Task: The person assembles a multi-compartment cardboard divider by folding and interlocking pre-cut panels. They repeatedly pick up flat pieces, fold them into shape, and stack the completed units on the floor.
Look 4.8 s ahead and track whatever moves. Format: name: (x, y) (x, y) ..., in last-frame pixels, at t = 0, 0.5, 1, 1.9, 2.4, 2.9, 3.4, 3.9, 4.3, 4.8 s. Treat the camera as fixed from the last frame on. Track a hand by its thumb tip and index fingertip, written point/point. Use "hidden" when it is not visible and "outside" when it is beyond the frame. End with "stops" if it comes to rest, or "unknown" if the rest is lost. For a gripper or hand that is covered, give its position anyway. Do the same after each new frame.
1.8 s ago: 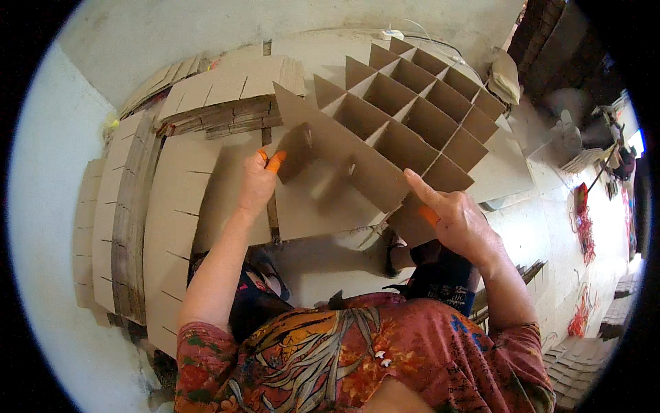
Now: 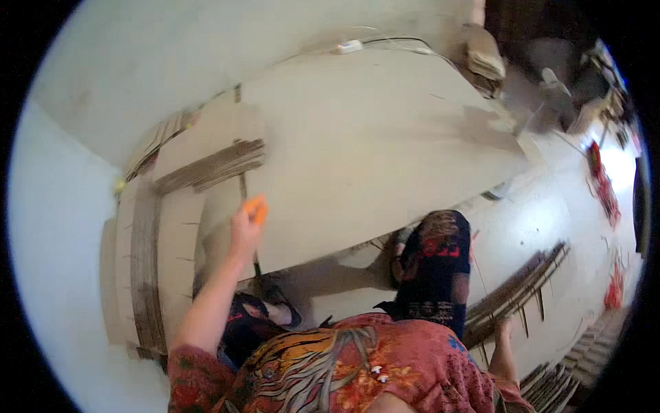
short slotted cardboard panel: hidden (197, 143) (321, 180) (274, 192) (279, 202) (277, 189) (294, 199) (313, 215) (312, 191) (288, 190)
long slotted cardboard strip: (177, 243) (177, 243) (177, 243) (265, 304) (279, 294) (279, 296) (296, 292) (300, 290) (300, 291) (286, 304)
long slotted cardboard strip: hidden hidden hidden (162, 256) (170, 247) (229, 305) (236, 308) (244, 296) (247, 287) (243, 292)
left hand: (262, 215)/(259, 204) (221, 141)/(220, 135) (240, 239)/(217, 220) (283, 232)/(280, 229) (204, 234)/(191, 224) (243, 217)/(245, 216) (264, 223)/(262, 222) (274, 220)/(272, 220) (204, 217)/(187, 212) (184, 233)/(177, 240)
right hand: (499, 312)/(504, 306) (482, 231)/(490, 211) (373, 227)/(368, 220) (344, 229)/(333, 225) (355, 233)/(348, 229) (358, 235)/(353, 231) (373, 246)/(369, 246) (374, 247)/(376, 250) (377, 223)/(380, 206) (304, 189)/(294, 171)

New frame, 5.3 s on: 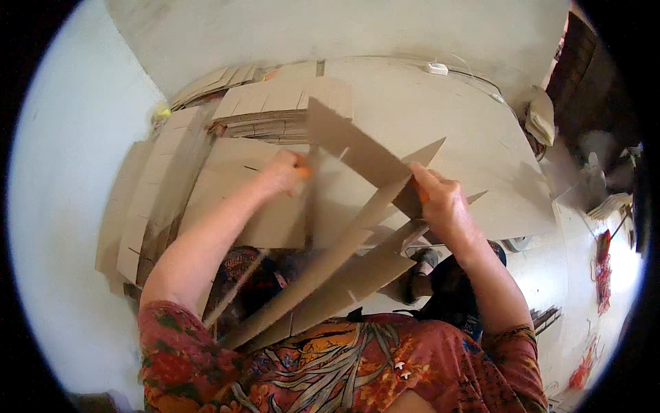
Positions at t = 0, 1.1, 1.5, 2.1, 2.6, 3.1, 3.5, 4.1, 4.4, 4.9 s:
short slotted cardboard panel: (373, 160) (517, 169) stops
long slotted cardboard strip: (345, 284) (399, 232) stops
long slotted cardboard strip: (325, 263) (421, 199) (421, 199) (421, 199) (421, 199) (421, 199) (421, 199) (403, 225) (384, 220) (366, 217)
long slotted cardboard strip: (273, 237) (371, 175) (371, 175) (385, 169) (347, 173) (345, 174) (372, 168) (338, 173) (338, 173) (357, 172)
short slotted cardboard panel: (273, 98) (276, 98) (316, 84) (504, 120) (475, 142) (466, 165) (461, 166) (456, 166) (467, 169) (466, 175)
left hand: (311, 168)/(306, 172) (307, 113)/(303, 109) (330, 113)/(343, 97) (367, 186)/(366, 174) (313, 192)/(316, 182) (309, 184)/(313, 174) (362, 178)/(365, 159) (432, 195)/(428, 172) (409, 190)/(400, 183) (394, 150)/(383, 132)
right hand: (423, 190)/(411, 171) (465, 155)/(441, 128) (517, 234)/(469, 221) (527, 195)/(532, 182) (513, 200)/(513, 190) (511, 208)/(509, 201) (496, 217)/(494, 213) (484, 226)/(489, 212) (493, 234)/(499, 203) (497, 236)/(496, 203)

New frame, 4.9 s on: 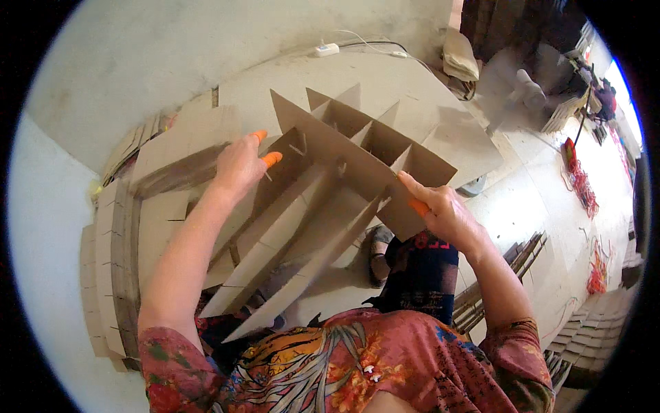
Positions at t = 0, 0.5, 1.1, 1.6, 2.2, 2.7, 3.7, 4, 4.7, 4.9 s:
short slotted cardboard panel: (384, 140) (366, 135) (336, 107) (315, 106) (315, 106) (315, 106) (315, 106) (315, 106) (369, 95) (374, 91)
long slotted cardboard strip: (320, 258) (314, 262) (308, 231) (268, 246) (268, 246) (268, 246) (268, 246) (268, 246) (286, 208) (270, 218)
long slotted cardboard strip: (278, 232) (273, 236) (278, 215) (260, 224) (260, 224) (260, 224) (260, 224) (260, 224) (258, 193) (240, 200)
long slotted cardboard strip: (258, 191) (244, 208) (238, 206) (219, 220) (219, 220) (219, 220) (233, 204) (229, 212) (214, 180) (202, 190)
short slotted cardboard panel: (345, 160) (327, 162) (312, 145) (294, 136) (294, 136) (294, 136) (294, 136) (294, 136) (346, 119) (351, 115)
short slotted cardboard panel: (184, 142) (184, 142) (181, 139) (173, 137) (281, 132) (291, 159) (279, 164) (286, 168) (304, 148) (309, 142)
short slotted cardboard panel: hidden hidden hidden hidden (146, 162) (146, 162) (146, 162) (146, 162) (167, 149) (162, 148)
left hand: (280, 158)/(268, 144) (267, 168)/(268, 165) (208, 149)/(201, 133) (201, 140)/(200, 126) (208, 131)/(206, 127) (224, 157)/(222, 157) (237, 176)/(235, 165) (249, 181)/(251, 156) (208, 150)/(203, 137) (200, 144)/(200, 141)
right hand: (419, 204)/(403, 171) (412, 195)/(392, 164) (384, 154)/(363, 132) (339, 146)/(335, 125) (381, 150)/(376, 138) (370, 182)/(367, 174) (377, 197)/(352, 161) (382, 195)/(357, 159) (387, 168)/(364, 141) (381, 158)/(371, 125)

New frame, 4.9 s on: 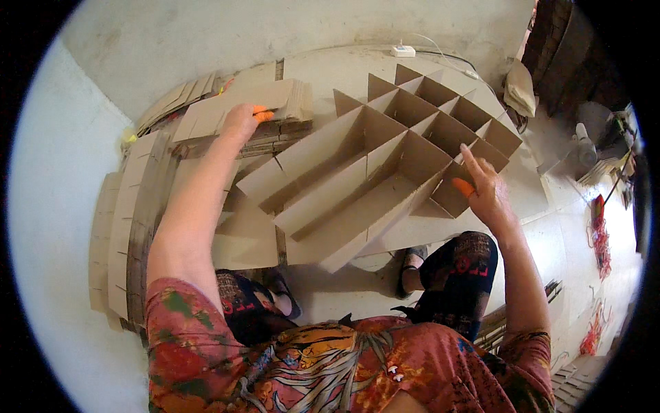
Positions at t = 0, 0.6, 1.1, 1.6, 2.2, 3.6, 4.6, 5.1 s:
long slotted cardboard strip: (397, 212) (397, 212) (397, 212) (397, 212) (397, 212) hidden (374, 241) (407, 217)
long slotted cardboard strip: (345, 181) (345, 181) (345, 181) (344, 197) (345, 196) (345, 196) (345, 196) (371, 173)
long slotted cardboard strip: (304, 160) (304, 160) (304, 160) (304, 160) (306, 174) hidden (294, 176) (321, 154)
short slotted cardboard panel: (232, 106) (399, 136) (381, 158) (383, 164) (373, 166) hidden (381, 164) (388, 172)
short slotted cardboard panel: hidden (221, 119) (221, 119) (221, 119) (221, 119) (319, 171) (324, 195) (340, 214)
left hand: (263, 113)/(263, 110) (307, 103)/(291, 80) (299, 120)/(293, 116) (333, 188)/(323, 174) (302, 165)/(298, 153) (334, 240)/(341, 218) (342, 273)/(344, 263) (321, 253)/(322, 243)
right hand: (463, 179)/(464, 145) (474, 173)/(468, 161) (445, 210)/(442, 202) (446, 214)/(445, 169) (451, 214)/(432, 180) (398, 189)/(392, 170) (425, 225)/(422, 217) (418, 239)/(415, 232)

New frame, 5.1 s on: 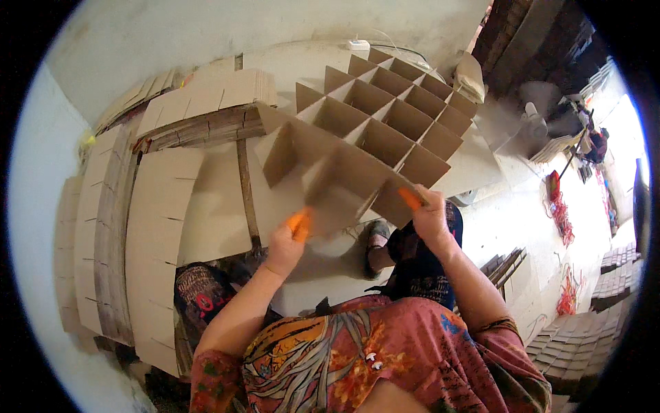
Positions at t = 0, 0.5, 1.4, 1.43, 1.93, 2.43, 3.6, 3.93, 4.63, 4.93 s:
long slotted cardboard strip: (397, 170) (412, 157) hidden hidden hidden hidden hidden hidden hidden hidden
long slotted cardboard strip: (349, 145) (355, 131) hidden hidden hidden hidden hidden hidden hidden hidden
long slotted cardboard strip: (304, 124) (318, 109) hidden hidden hidden hidden hidden hidden hidden hidden
assembled cardboard divider: (366, 134) (408, 124) (587, 220) (604, 228) (500, 309) (500, 304) (528, 273) stops
short slotted cardboard panel: (201, 101) (201, 101) (201, 101) (201, 101) (201, 101) (201, 101) (198, 102) (335, 172) (306, 145) (314, 151)
long slotted cardboard strip: (157, 243) (157, 243) (157, 243) (157, 243) (157, 243) (157, 243) (157, 243) (157, 243) (222, 284) (333, 305)
left hand: (308, 224)/(308, 213) (276, 189)/(275, 172) (346, 262)/(347, 251) (343, 262)/(344, 253) (318, 274)/(315, 272) (315, 281)/(315, 279) (232, 96)/(231, 89) (344, 239)/(350, 215) (241, 198)/(238, 190) (339, 227)/(344, 211)
right hand: (404, 197)/(400, 190) (458, 144)/(475, 132) (565, 251)/(583, 230) (566, 259)/(584, 239) (472, 319)/(478, 317) (465, 312)/(474, 309) (409, 229)/(408, 217) (401, 212)/(391, 205) (407, 214)/(399, 210) (410, 206)/(405, 208)

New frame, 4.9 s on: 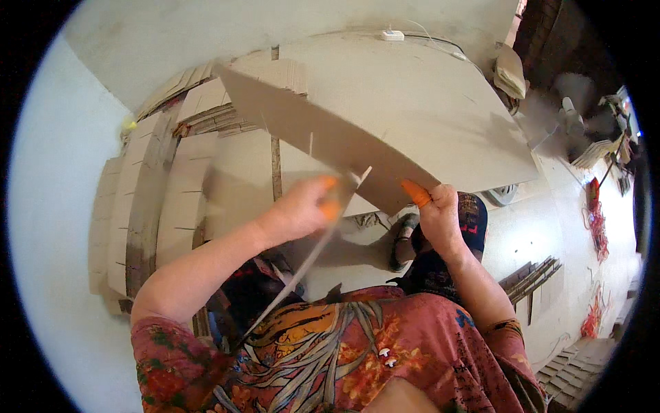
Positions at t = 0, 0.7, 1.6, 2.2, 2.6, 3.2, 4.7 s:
short slotted cardboard panel: (325, 134) (313, 162) (327, 154) (342, 156) (319, 143) (390, 124) hidden
long slotted cardboard strip: (304, 263) (295, 263) (317, 270) (322, 276) (319, 272) (346, 238) (348, 203)
long slotted cardboard strip: (186, 191) (177, 200) (277, 257) (288, 246) (279, 250) (321, 214) (343, 166)
long slotted cardboard strip: hidden hidden (190, 189) (192, 215) (212, 238) (296, 181) (304, 146)
short slotted cardboard panel: (206, 98) (206, 98) (206, 98) (206, 98) (206, 98) (206, 98) (454, 72)
left hand: (335, 202)/(343, 188) (208, 180)/(193, 177) (327, 173)/(327, 177) (205, 172)/(201, 179) (244, 144)/(241, 152) (269, 115)/(257, 101) (276, 173)/(276, 165)
right hand: (406, 188)/(403, 190) (357, 175)/(363, 149) (385, 183)/(376, 169) (397, 188)/(375, 155) (397, 191)/(372, 157) (429, 136)/(409, 117) (497, 149)/(492, 139)

